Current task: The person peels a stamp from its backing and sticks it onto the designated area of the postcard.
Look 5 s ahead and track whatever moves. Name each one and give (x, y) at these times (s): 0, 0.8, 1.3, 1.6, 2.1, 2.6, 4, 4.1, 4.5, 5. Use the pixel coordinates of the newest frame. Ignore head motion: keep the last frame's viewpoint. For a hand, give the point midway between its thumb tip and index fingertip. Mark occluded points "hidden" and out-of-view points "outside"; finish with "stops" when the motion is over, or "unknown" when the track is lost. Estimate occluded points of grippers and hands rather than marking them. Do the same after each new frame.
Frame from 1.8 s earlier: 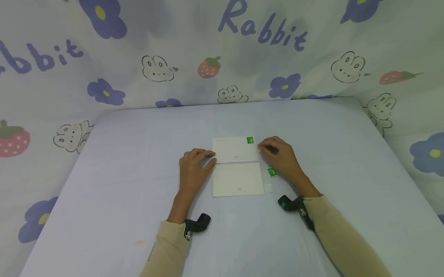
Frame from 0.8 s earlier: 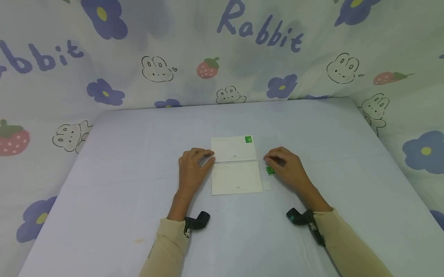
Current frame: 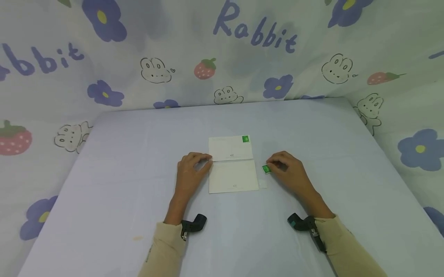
small green stamp: (266, 168) (267, 170) (267, 168) (267, 167) (267, 166) (268, 165) (264, 166) (262, 168) (254, 177) (251, 184)
left hand: (203, 160) (204, 168) (204, 168) (205, 167) (205, 167) (204, 166) (218, 169) (223, 171) (233, 177) (240, 186)
right hand: (261, 165) (262, 166) (262, 164) (262, 163) (263, 162) (263, 161) (260, 163) (259, 165) (251, 174) (246, 180)

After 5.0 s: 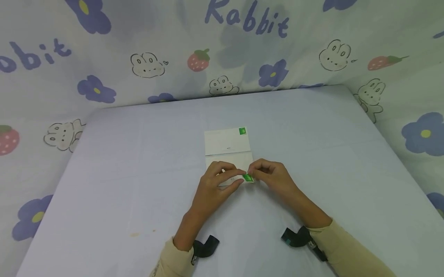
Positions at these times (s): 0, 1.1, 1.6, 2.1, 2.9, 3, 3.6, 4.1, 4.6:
small green stamp: (248, 178) (241, 166) (241, 171) (242, 171) (242, 169) (242, 168) (240, 167) stops
small white stamp backing paper: hidden (241, 166) (241, 171) (242, 171) (246, 165) (248, 163) (260, 163) stops
left hand: (236, 180) (231, 173) (233, 176) (234, 177) (231, 175) (231, 175) (229, 174) stops
right hand: (243, 174) (241, 170) (238, 174) (238, 175) (245, 166) (247, 164) (257, 159) stops

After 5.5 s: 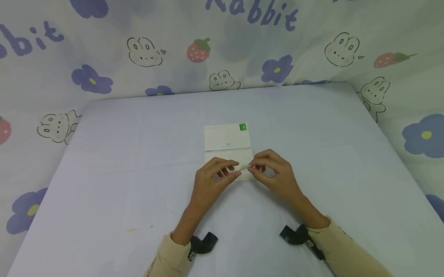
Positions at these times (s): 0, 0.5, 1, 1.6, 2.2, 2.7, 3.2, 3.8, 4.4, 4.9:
small green stamp: (244, 167) (246, 164) (242, 167) (240, 169) (243, 167) (246, 164) (248, 159) (248, 155) stops
left hand: (232, 171) (233, 170) (230, 169) (228, 169) (229, 170) (212, 164) (206, 164) (204, 165) stops
right hand: (243, 170) (246, 169) (241, 171) (242, 169) (241, 170) (243, 166) (246, 161) (247, 157) (247, 154) (246, 153)

